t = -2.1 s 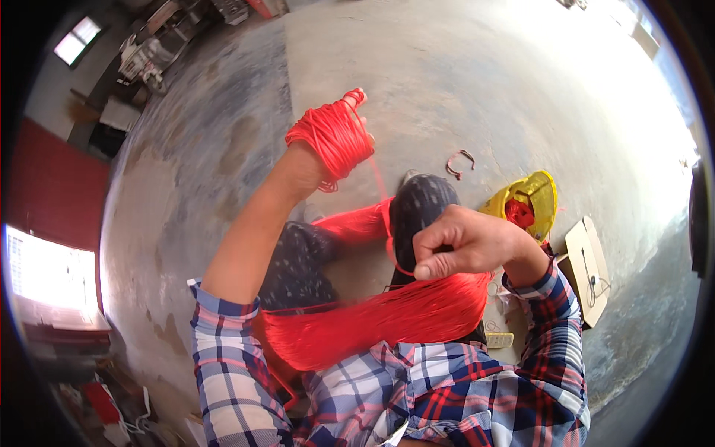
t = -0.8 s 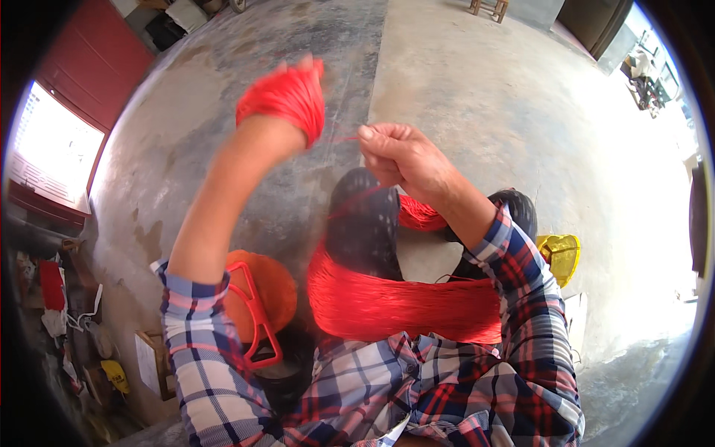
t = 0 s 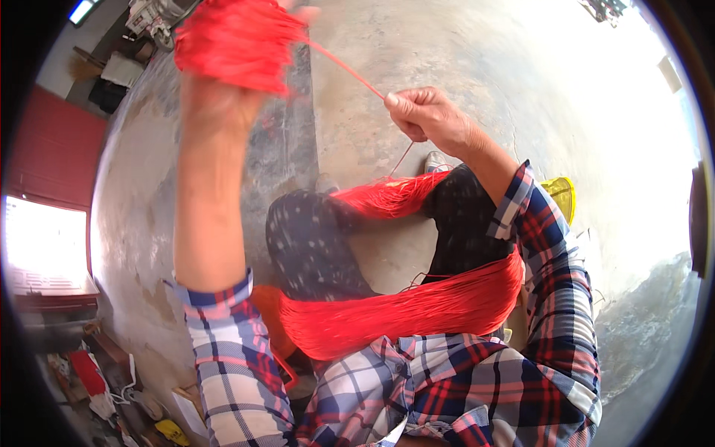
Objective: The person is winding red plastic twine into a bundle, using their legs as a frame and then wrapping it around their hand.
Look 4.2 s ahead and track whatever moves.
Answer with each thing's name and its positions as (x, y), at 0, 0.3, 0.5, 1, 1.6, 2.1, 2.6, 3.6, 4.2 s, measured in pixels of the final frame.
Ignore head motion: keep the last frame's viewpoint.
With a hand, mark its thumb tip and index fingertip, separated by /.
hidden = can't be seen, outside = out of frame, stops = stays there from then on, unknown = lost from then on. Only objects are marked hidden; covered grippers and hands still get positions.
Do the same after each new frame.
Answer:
small coiled bundle of red plastic twine: (237, 42) (412, 175) outside (550, 214) (403, 41) (331, 92) (354, 121) (375, 267) (383, 260)
left hand: (292, 58)/(307, 16) (433, 184)/(458, 151) (435, 39)/(445, 4) (561, 243)/(591, 226) (413, 7)/(424, 12) (368, 102)/(366, 68) (371, 102)/(390, 94) (395, 307)/(409, 285) (401, 281)/(395, 274)
right hand: (388, 92)/(412, 120) (457, 89)/(460, 119) (479, 123)/(480, 147) (573, 160)/(571, 177) (609, 220)/(605, 234) (514, 225)/(517, 232) (529, 201)/(521, 197) (389, 282)/(331, 242) (396, 268)/(375, 248)

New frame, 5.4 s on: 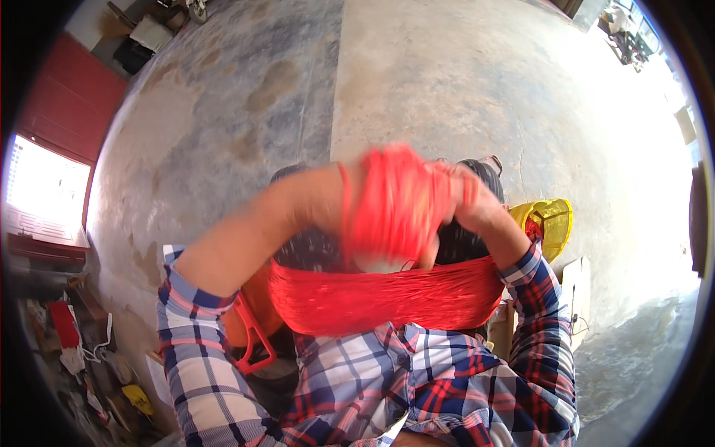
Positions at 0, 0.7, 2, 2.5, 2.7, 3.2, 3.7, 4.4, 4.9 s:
small coiled bundle of red plastic twine: (395, 206) (359, 152) (270, 80) (219, 91) (238, 156) (342, 78) (440, 93) (512, 94) (318, 22)
left hand: (422, 243)/(437, 214) (378, 187)/(380, 170) (319, 74)/(308, 37) (274, 86)/(259, 64) (244, 169)/(238, 172) (368, 92)/(369, 61) (448, 119)/(453, 107) (534, 144)/(532, 117) (357, 99)/(368, 63)
right hand: (426, 166)/(429, 192) (423, 202)/(430, 209) (363, 158)/(375, 180) (300, 137)/(316, 155) (321, 104)/(337, 120) (422, 98)/(434, 125) (515, 140)/(512, 165) (501, 184)/(498, 212) (389, 120)/(412, 157)

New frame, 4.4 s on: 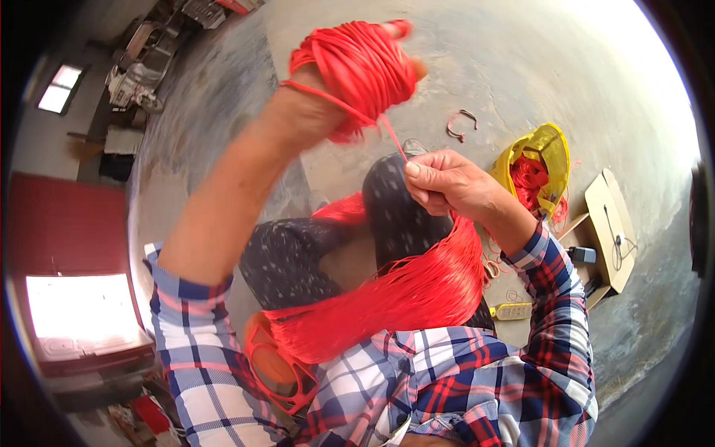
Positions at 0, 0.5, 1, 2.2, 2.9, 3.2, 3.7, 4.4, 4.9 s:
small coiled bundle of red plastic twine: (357, 72) (194, 129) (153, 221) (309, 60) (442, 224) (339, 60) (160, 145) (188, 232) (114, 233)
left hand: (407, 105)/(407, 72) (254, 164)/(246, 130) (200, 201)/(196, 166) (332, 76)/(332, 63) (419, 242)/(433, 215) (374, 73)/(378, 34) (185, 127)/(178, 87) (196, 217)/(188, 203) (124, 225)/(127, 228)
right hand: (408, 163)/(425, 191) (273, 171)/(308, 189) (246, 192)/(267, 202) (420, 93)/(434, 118) (505, 132)/(511, 151) (445, 158)/(457, 194) (288, 171)/(316, 202) (241, 214)/(259, 224) (310, 268)/(313, 254)

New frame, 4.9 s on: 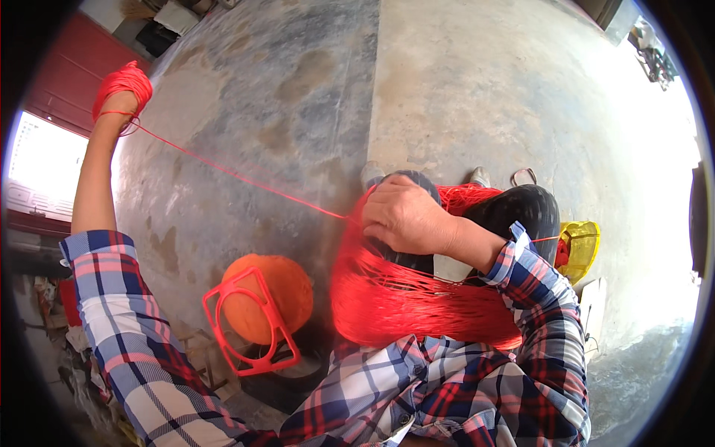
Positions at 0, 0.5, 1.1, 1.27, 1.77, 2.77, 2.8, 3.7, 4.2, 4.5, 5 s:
small coiled bundle of red plastic twine: (125, 87) (150, 96) (362, 86) (416, 54) (519, 70) (373, 131) (370, 154) (286, 51) (414, 86) (497, 50) (477, 92)
left hand: (142, 84)/(142, 90) (162, 93)/(166, 80) (388, 74)/(409, 47) (440, 53)/(463, 22) (546, 109)/(550, 97) (379, 160)/(404, 129) (378, 185)/(402, 150) (341, 78)/(342, 52) (435, 106)/(435, 92) (512, 108)/(521, 90) (499, 152)/(509, 127)
right hand: (365, 237)/(375, 224) (367, 170)/(361, 162) (412, 98)/(402, 86) (433, 86)/(410, 82) (510, 128)/(509, 159) (472, 110)/(482, 146) (463, 100)/(472, 135) (379, 90)/(402, 116) (494, 104)/(500, 136) (525, 144)/(524, 171) (578, 181)/(569, 215)

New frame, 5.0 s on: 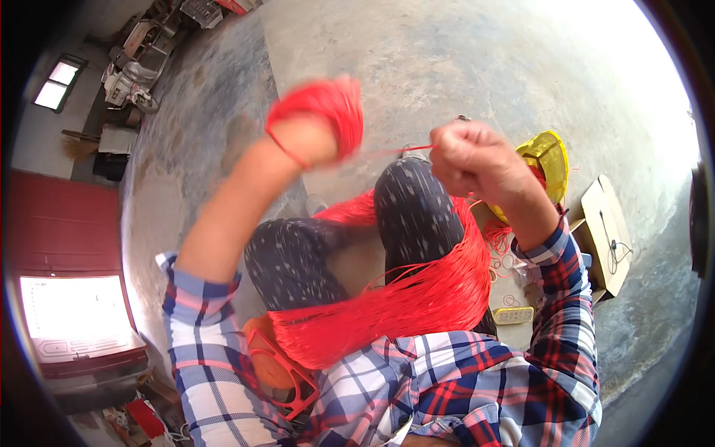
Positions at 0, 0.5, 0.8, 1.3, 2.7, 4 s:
small coiled bundle of red plastic twine: (322, 114) (310, 245) (317, 266) (340, 277) (336, 260) (352, 211)
left hand: (369, 150)/(377, 118) (335, 290)/(370, 244) (346, 291)/(364, 275) (366, 292)/(384, 283) (348, 265)/(365, 265) (354, 220)/(331, 169)
right hand: (440, 131)/(462, 167) (342, 209)/(316, 163) (335, 263)/(288, 245) (360, 275)/(297, 257) (350, 248)/(334, 232) (357, 203)/(352, 188)

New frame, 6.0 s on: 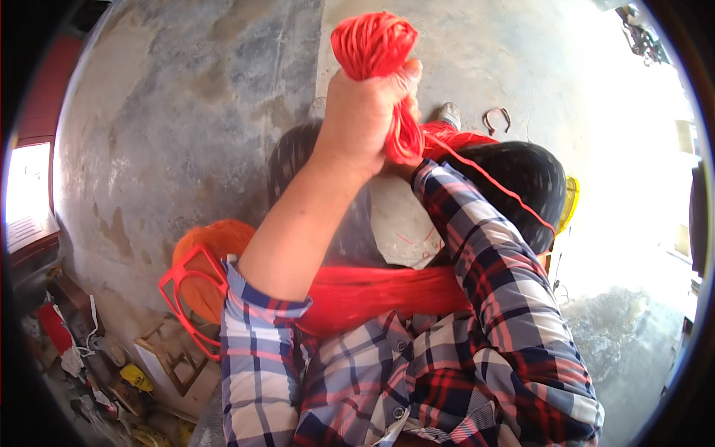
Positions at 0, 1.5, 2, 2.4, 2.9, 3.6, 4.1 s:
small coiled bundle of red plastic twine: (382, 76) (409, 71) (378, 76) (381, 84) (375, 82) (415, 118) (362, 78)
left hand: (415, 64)/(413, 75) (444, 73)/(435, 72) (409, 73)/(402, 74) (414, 84)/(413, 78) (402, 78)/(392, 81) (392, 127)/(386, 117) (389, 71)/(384, 70)

